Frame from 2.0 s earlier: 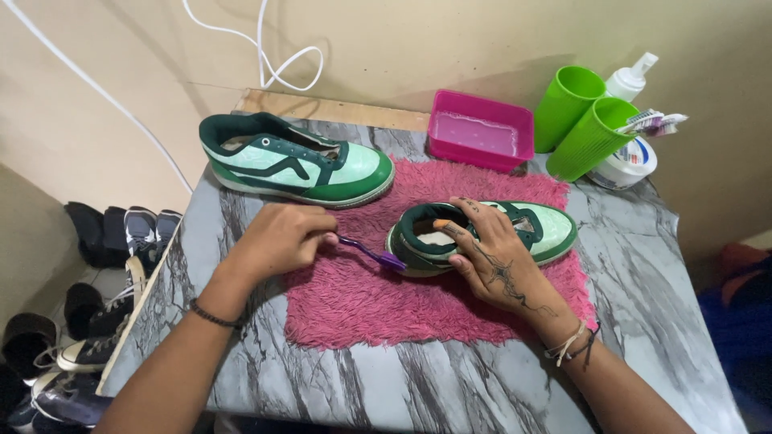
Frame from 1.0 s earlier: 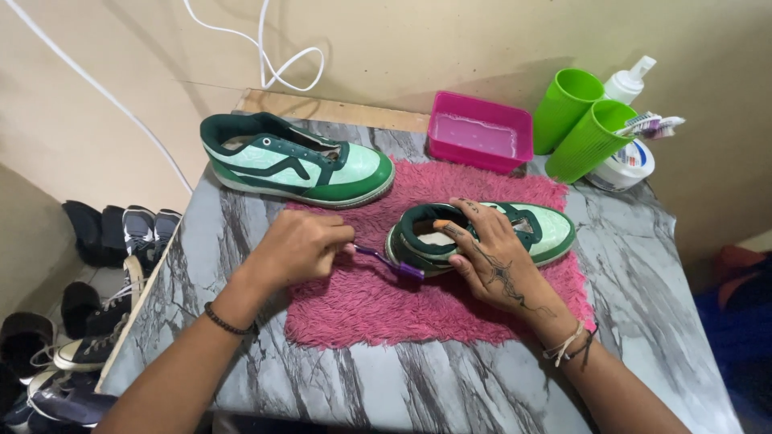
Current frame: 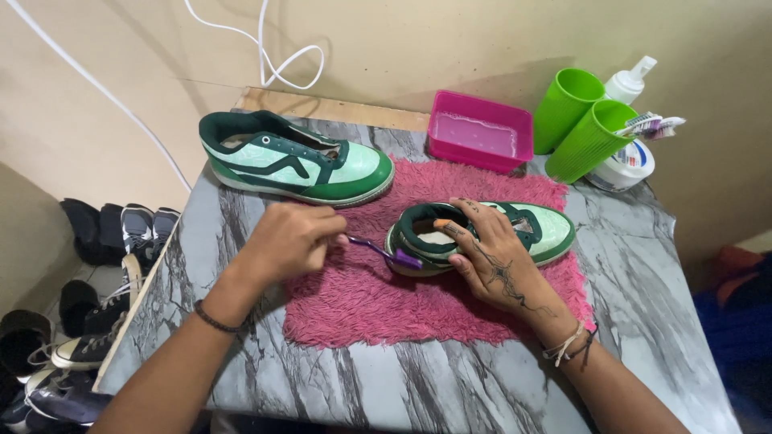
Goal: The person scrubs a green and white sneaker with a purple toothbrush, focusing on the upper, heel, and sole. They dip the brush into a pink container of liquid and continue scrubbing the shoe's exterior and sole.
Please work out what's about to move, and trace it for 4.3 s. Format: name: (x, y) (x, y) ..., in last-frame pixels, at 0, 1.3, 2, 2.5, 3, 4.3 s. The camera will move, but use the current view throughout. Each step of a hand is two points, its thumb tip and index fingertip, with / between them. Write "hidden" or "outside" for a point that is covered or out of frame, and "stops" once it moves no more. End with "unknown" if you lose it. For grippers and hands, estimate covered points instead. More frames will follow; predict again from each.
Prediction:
purple toothbrush: (376, 248) (365, 252) (394, 265) (399, 268) (390, 267) (394, 278)
left hand: (328, 234)/(340, 241) (325, 242)/(336, 247) (350, 257)/(363, 259) (355, 262)/(361, 262) (350, 267)/(358, 265) (355, 285)/(357, 288)

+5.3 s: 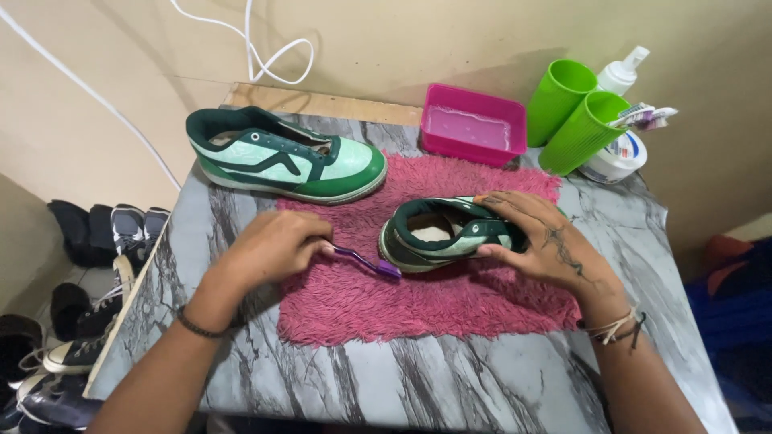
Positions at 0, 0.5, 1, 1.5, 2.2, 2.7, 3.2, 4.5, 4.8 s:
purple toothbrush: (357, 257) (380, 264) (369, 260) (341, 257) (339, 256) (346, 269) (359, 290) (366, 281) (389, 261)
green and white sneaker: (470, 233) (470, 232) (469, 231) (469, 233) (465, 222) (459, 238) (461, 236) (453, 262) (452, 259)
left hand: (324, 251)/(332, 251) (343, 257)/(350, 256) (333, 253)/(342, 250) (311, 251)/(318, 253) (311, 253)/(318, 252) (314, 262)/(320, 265) (332, 282)/(331, 288) (337, 273)/(343, 280) (352, 253)/(354, 249)
right hand: (478, 252)/(479, 199) (476, 262)/(479, 196) (489, 277)/(491, 193) (497, 272)/(493, 199) (485, 273)/(498, 207) (478, 295)/(494, 212) (494, 290)/(491, 211) (461, 263)/(458, 271) (459, 253)/(459, 261)

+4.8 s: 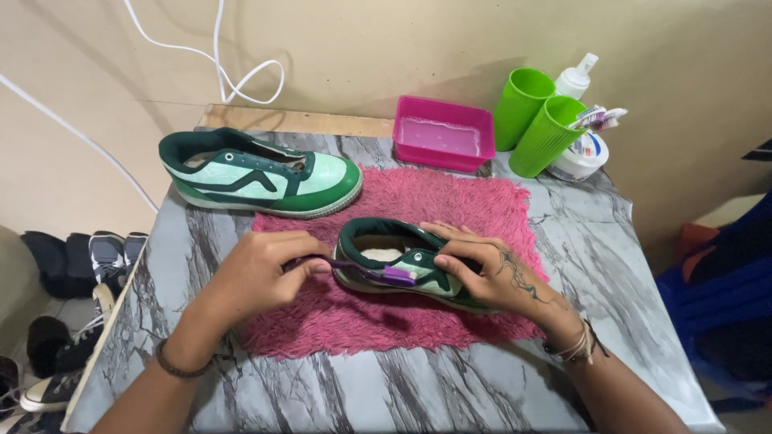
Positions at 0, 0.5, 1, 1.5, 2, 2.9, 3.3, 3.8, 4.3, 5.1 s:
purple toothbrush: (365, 270) (367, 281) (371, 277) (373, 280) (367, 283) (345, 278) (341, 276) (352, 273) (365, 278) (352, 274)
left hand: (328, 264)/(331, 261) (323, 285)/(320, 285) (327, 283)/(323, 292) (325, 288)/(334, 294) (306, 298)/(323, 294) (302, 291)/(308, 293) (293, 291)/(302, 292) (306, 289)/(313, 295) (312, 291)/(320, 297) (296, 290)/(305, 295)
right hand: (433, 258)/(434, 265) (428, 263)/(434, 259) (422, 272)/(425, 245) (427, 277)/(422, 239) (425, 278)/(426, 235) (412, 299)/(413, 239) (414, 297)/(407, 244) stops

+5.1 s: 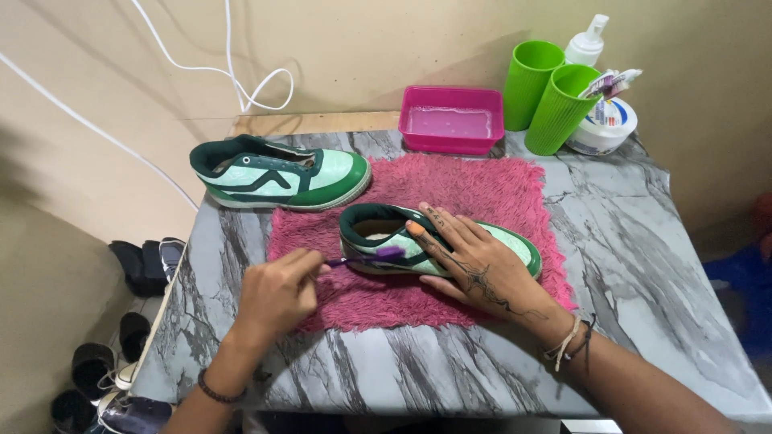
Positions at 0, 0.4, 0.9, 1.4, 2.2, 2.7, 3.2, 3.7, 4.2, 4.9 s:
purple toothbrush: (362, 259) (351, 262) (360, 265) (385, 264) (392, 280) (415, 270) (415, 272) (358, 264) (348, 263) (359, 258)
left hand: (310, 276)/(318, 280) (300, 280)/(312, 285) (307, 277)/(318, 284) (337, 276)/(342, 284) (346, 294)/(348, 301) (380, 285)/(374, 292) (375, 287)/(374, 298) (303, 289)/(326, 286) (307, 287)/(313, 286) (315, 284)/(324, 281)
right hand: (418, 279)/(406, 226) (418, 278)/(406, 226) (419, 278)/(407, 226) (423, 280)/(408, 226) (435, 288)/(409, 226) (438, 295)/(443, 201) (440, 293)/(443, 206) (440, 292)/(442, 206) (442, 298)/(443, 211) (443, 298)/(444, 211)

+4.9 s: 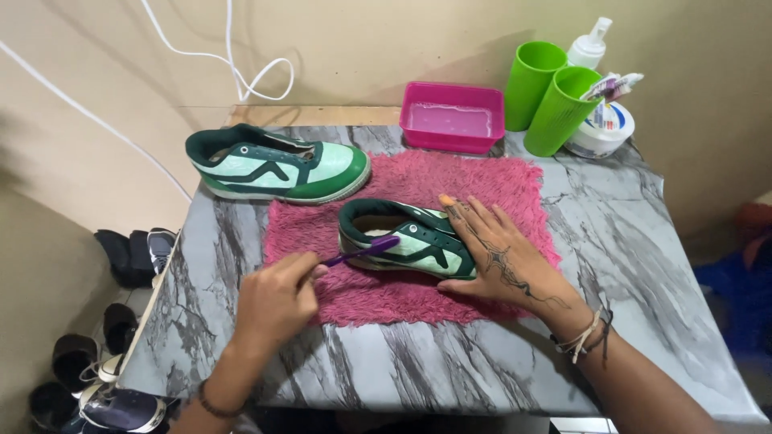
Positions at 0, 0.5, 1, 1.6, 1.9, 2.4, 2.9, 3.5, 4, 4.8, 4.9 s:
purple toothbrush: (358, 253) (359, 260) (359, 259) (366, 137) (394, 113) (406, 121) (414, 124) stops
green and white sneaker: (431, 241) (432, 241) (432, 241) (436, 250) (432, 247) (432, 248) (433, 247) (436, 249) (438, 242) (433, 200) (435, 209)
left hand: (313, 279)/(321, 276) (316, 280)/(320, 279) (318, 273)/(323, 274) (337, 154)/(344, 146) (370, 125)/(375, 126) (386, 124)/(392, 122) (393, 125)/(392, 120) (378, 256)/(379, 200) (364, 269)/(369, 198) (374, 278)/(404, 247) (376, 281)/(396, 235)
right hand: (440, 296)/(444, 209) (439, 295)/(443, 207) (439, 293)/(444, 212) (456, 292)/(453, 201) (453, 291)/(454, 199) (451, 290)/(452, 201) (452, 290)/(452, 200) (489, 305)/(499, 194) (507, 293)/(516, 186) (468, 81)/(472, 56) (451, 88)/(460, 79)

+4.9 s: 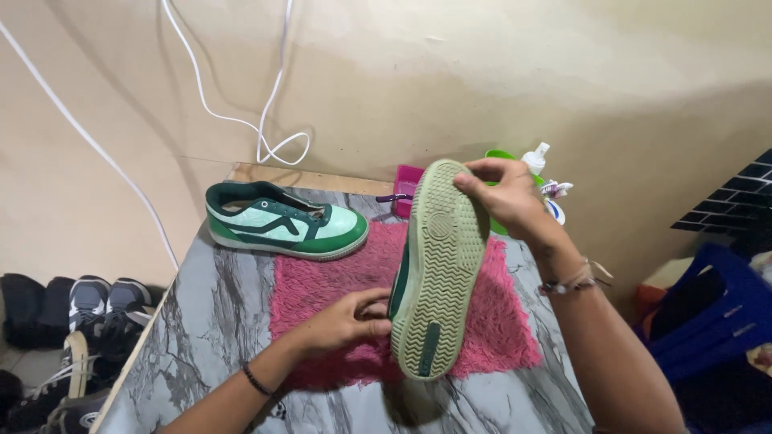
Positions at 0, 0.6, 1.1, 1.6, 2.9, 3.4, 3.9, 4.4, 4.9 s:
green and white sneaker: (439, 269) (416, 275) (407, 278) (419, 279) stops
left hand: (394, 327)/(398, 291) (387, 300)/(385, 277) (387, 295)/(377, 276) (394, 299)/(384, 266) (392, 204)/(385, 183) (384, 180)/(388, 179) (388, 201)/(382, 199) (373, 205)/(372, 203) (375, 201)/(376, 190)
right hand: (456, 178)/(459, 172) (420, 201)/(427, 208) (414, 225)/(423, 228) (440, 288)/(445, 249) (433, 345)/(446, 259) stops

